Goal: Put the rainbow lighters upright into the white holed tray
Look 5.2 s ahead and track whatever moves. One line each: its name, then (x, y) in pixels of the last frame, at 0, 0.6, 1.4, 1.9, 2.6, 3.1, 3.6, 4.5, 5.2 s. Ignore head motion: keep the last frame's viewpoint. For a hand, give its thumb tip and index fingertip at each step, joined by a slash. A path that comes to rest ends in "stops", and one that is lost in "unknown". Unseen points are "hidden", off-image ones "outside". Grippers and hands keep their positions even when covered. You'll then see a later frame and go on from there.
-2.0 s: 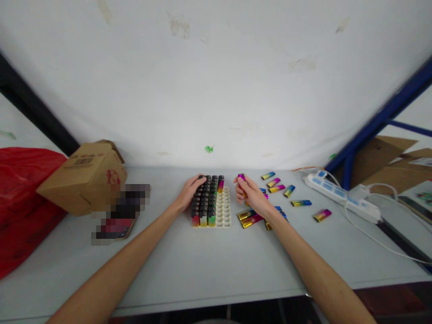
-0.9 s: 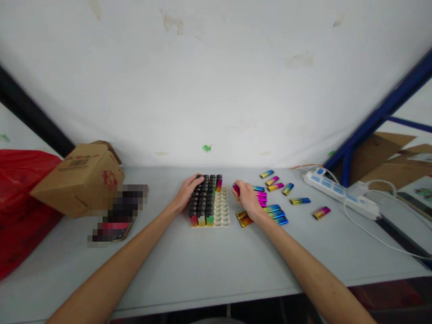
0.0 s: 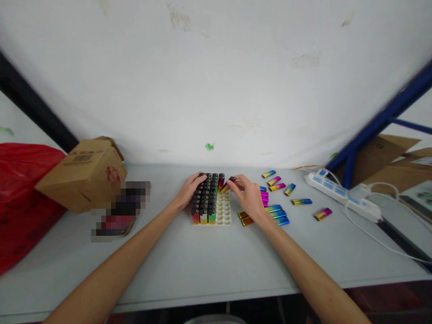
pink and gold lighter: (226, 186) (223, 188) (221, 187) (221, 187) (221, 187) (237, 178) hidden hidden hidden
pink and gold lighter: (221, 182) (221, 182) (221, 182) (221, 182) (221, 182) (221, 182) (221, 182) (245, 184) (237, 190)
blue and gold lighter: (262, 190) (262, 190) (255, 180) (243, 180) (239, 181) (247, 180) (244, 183) (251, 180) (242, 185)
right hand: (228, 183)/(229, 183) (220, 190)/(224, 188) (260, 180)/(259, 176) (241, 174)/(240, 179) (224, 185)/(231, 182) (236, 177)/(238, 177) (232, 182)/(235, 174) (241, 179)/(245, 185) (238, 174)/(241, 190)

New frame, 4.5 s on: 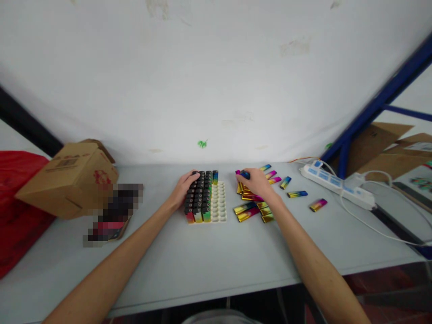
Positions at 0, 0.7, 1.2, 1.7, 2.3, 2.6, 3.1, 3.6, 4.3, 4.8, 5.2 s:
pink and gold lighter: (239, 180) (228, 187) stops
blue and gold lighter: (245, 176) (235, 181) (231, 183) (228, 181) (215, 181) stops
blue and gold lighter: (268, 218) (268, 218) (268, 218) (268, 218) (268, 218) (268, 218) (268, 218) (268, 218) (262, 185) (229, 192) (231, 191)
right hand: (236, 175)/(240, 180) (232, 170)/(235, 187) (230, 173)/(233, 189) (228, 173)/(221, 181) (217, 183)/(215, 180) (217, 182)/(213, 178) (220, 181)/(221, 180) (287, 223)/(278, 213) (260, 173)/(257, 177) (228, 182)/(233, 198) (229, 178)/(232, 196)

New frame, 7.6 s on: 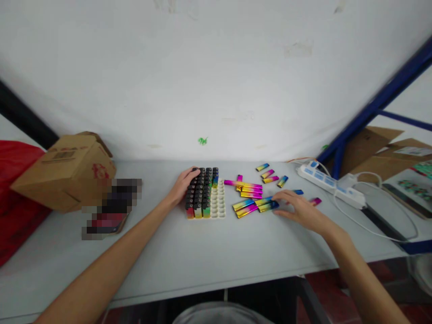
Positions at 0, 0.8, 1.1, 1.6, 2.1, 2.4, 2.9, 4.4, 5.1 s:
blue and gold lighter: (268, 206) (236, 171) (226, 181) (228, 185) (227, 181) (225, 184) (215, 184) stops
blue and gold lighter: (243, 204) (243, 204) (243, 204) (243, 204) (243, 204) (243, 204) (243, 204) (242, 172) (235, 187)
right hand: (276, 209)/(271, 201) (234, 168)/(234, 172) (225, 171)/(226, 184) (227, 173)/(229, 191) (228, 173)/(221, 181) (222, 179)/(226, 181) (214, 185)/(220, 185) (241, 168)/(240, 171) (226, 182)/(232, 194)

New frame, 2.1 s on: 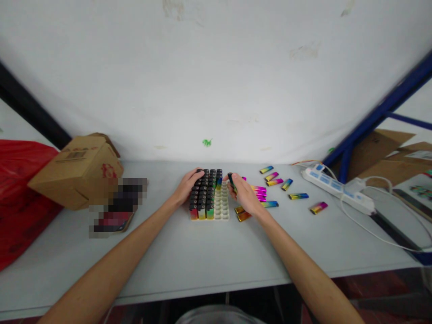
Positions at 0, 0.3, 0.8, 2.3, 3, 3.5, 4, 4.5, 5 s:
blue and gold lighter: (232, 183) (229, 186) (219, 186) stops
blue and gold lighter: (240, 210) (240, 210) (240, 210) (247, 174) (239, 189) (237, 186) (223, 188) (218, 188) (218, 188)
right hand: (232, 175)/(225, 183) (226, 181)/(229, 183) (218, 186)/(223, 186) (245, 170)/(244, 173) (229, 184)/(236, 196) (228, 184)/(231, 190) (225, 187)/(230, 194) (247, 192)/(247, 193) (278, 201)/(277, 196)

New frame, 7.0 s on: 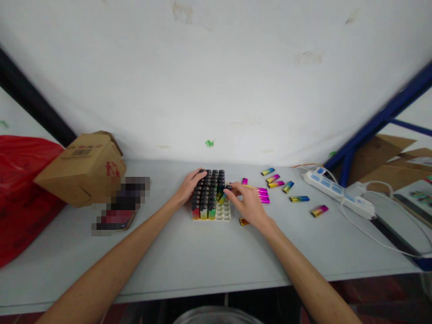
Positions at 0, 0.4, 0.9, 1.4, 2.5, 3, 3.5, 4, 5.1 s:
blue and gold lighter: (300, 199) (300, 199) (300, 199) (297, 194) (244, 195) (240, 194) (226, 196) (221, 196) (221, 196)
left hand: (208, 173)/(208, 177) (208, 173)/(209, 177) (208, 172)/(208, 176) (207, 172)/(208, 176) (208, 173)/(208, 177) (208, 172)/(208, 177) (208, 172)/(208, 177) (186, 162)/(192, 160) (206, 167)/(212, 170)
right hand: (225, 189)/(227, 192) (221, 192)/(224, 192) (230, 193)/(235, 191) (294, 189)/(299, 185) (234, 191)/(242, 204) (231, 193)/(232, 198) (223, 195)/(230, 202) (225, 198)/(231, 200) (287, 183)/(291, 183)

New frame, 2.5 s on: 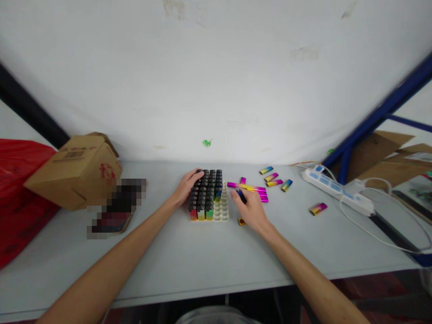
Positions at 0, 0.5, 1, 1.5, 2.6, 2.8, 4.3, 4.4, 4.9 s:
blue and gold lighter: (241, 195) (237, 194) (223, 197) (218, 197) stops
blue and gold lighter: (286, 185) (286, 185) (286, 185) (286, 185) (289, 185) (292, 175) (229, 202) (228, 202) (221, 203)
left hand: (205, 173)/(205, 177) (205, 173)/(205, 177) (205, 173)/(206, 177) (182, 163)/(189, 160) (203, 167)/(210, 170) (205, 171)/(208, 174) stops
right hand: (232, 191)/(240, 204) (229, 193)/(230, 198) (220, 195)/(227, 202) (222, 198)/(229, 200) (285, 182)/(290, 181) (285, 171)/(285, 173) (225, 200)/(229, 205) (225, 201)/(232, 208) (220, 205)/(225, 207)

